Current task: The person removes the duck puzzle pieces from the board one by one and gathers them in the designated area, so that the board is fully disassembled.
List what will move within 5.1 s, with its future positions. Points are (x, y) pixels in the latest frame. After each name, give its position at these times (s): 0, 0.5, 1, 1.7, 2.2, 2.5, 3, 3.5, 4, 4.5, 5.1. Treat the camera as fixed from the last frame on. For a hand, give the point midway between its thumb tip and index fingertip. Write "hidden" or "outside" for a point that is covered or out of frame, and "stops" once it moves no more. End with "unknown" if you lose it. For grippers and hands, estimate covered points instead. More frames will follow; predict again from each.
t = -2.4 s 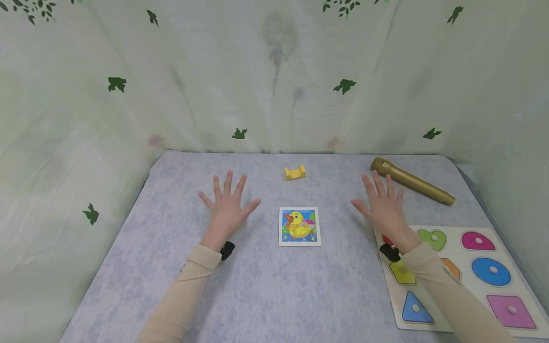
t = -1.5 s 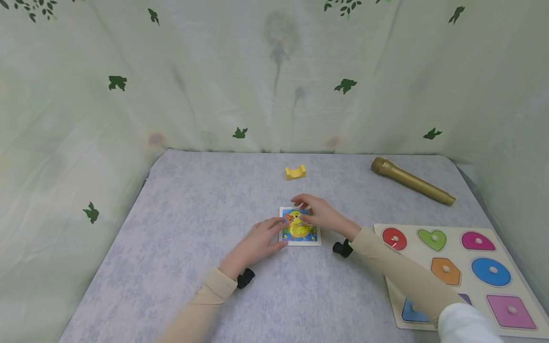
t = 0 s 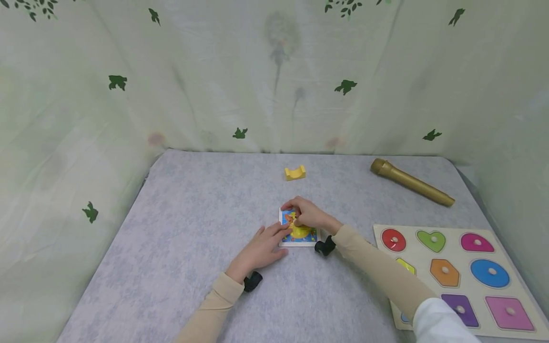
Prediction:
blue puzzle piece with orange beak: (287, 215) (287, 214) (293, 209) (330, 207) stops
puzzle piece with duck head: (298, 216) (298, 216) (298, 216) (298, 216) (298, 216) (298, 216) (298, 216) (298, 216) (298, 216) (297, 214) (323, 201)
right hand: (280, 216) (278, 212) (283, 205) (321, 202) (319, 204) (315, 203) (291, 215) (290, 218) (290, 218) (289, 212) (315, 197)

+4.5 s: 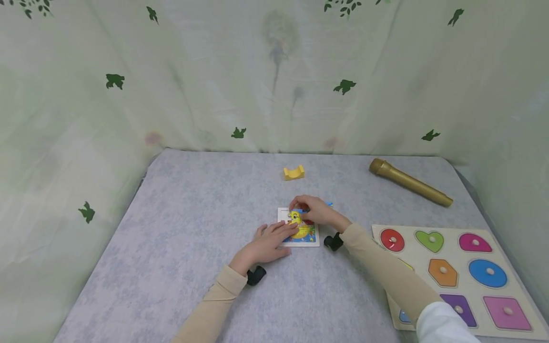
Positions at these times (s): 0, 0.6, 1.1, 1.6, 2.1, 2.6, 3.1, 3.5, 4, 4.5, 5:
puzzle piece with duck head: (296, 214) (322, 202) (343, 206) stops
blue and green corner puzzle piece: (308, 216) (308, 216) (308, 216) (308, 216) (308, 216) (308, 216) (309, 216) (309, 213) (345, 201) (362, 206) (353, 209)
right hand: (287, 212) (313, 197) (335, 201) (332, 204) (320, 206) (300, 218) (301, 220) (299, 212) (337, 197) (354, 201) (348, 206)

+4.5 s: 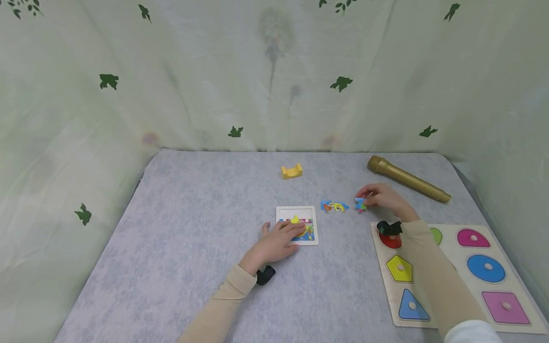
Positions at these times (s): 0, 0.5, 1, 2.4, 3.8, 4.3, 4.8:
blue and green corner puzzle piece: (360, 204) (351, 207) stops
pink puzzle piece with duck tail: (309, 224) (309, 224) (309, 224) (307, 221) (352, 222) stops
right hand: (352, 199) (346, 204) (342, 203) (299, 221) (344, 219) (317, 218) (292, 223)

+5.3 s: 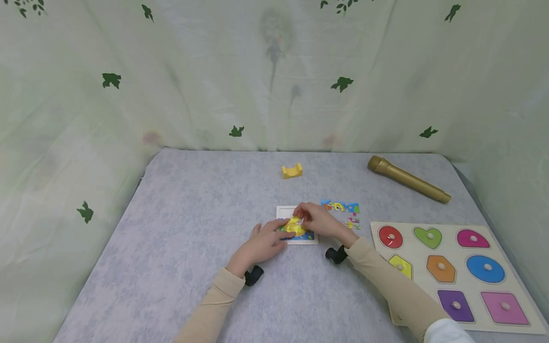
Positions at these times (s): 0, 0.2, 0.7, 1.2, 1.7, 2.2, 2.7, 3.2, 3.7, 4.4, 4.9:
yellow duck body puzzle piece: (295, 224) (295, 224) (296, 221) (318, 216) (339, 219) stops
blue and yellow duck chest puzzle piece: (285, 223) (285, 223) (285, 223) (285, 223) (285, 223) (285, 223) (285, 223) (285, 223) (285, 222) (304, 214) (326, 216)
right hand: (290, 221) (289, 221) (288, 220) (311, 210) (332, 213) (332, 215) (305, 216) (282, 221) (278, 220) (296, 210) (320, 212)

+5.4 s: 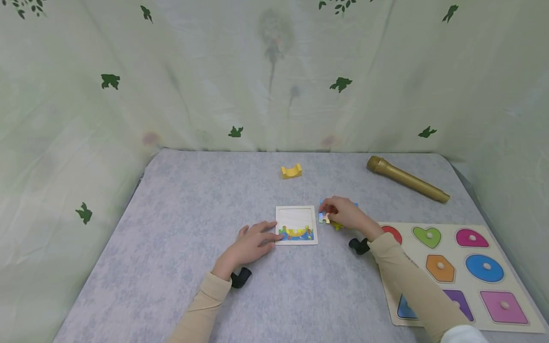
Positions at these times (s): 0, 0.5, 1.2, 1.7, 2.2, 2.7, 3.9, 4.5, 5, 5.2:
blue water corner puzzle piece: (307, 234) (307, 234) (307, 234) (307, 234) (306, 233) (325, 229) (354, 239) stops
right hand: (316, 215) (315, 216) (312, 216) (301, 230) (298, 230) (318, 225) (345, 234) (325, 232) (293, 234) (292, 234)

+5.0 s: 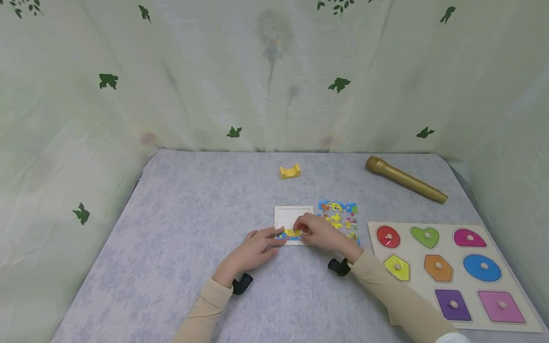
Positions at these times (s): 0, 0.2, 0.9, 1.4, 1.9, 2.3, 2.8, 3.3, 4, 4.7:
duck belly and water puzzle piece: (293, 234) (294, 235) (302, 231) (333, 227) (337, 236) stops
blue puzzle piece with green and yellow patches: (282, 235) (282, 235) (282, 235) (282, 235) (282, 235) (282, 235) (282, 235) (282, 235) (283, 233) (323, 236)
right hand: (291, 234) (291, 234) (297, 226) (326, 223) (329, 231) (327, 234) (318, 222) (286, 230) (277, 227) (315, 227)

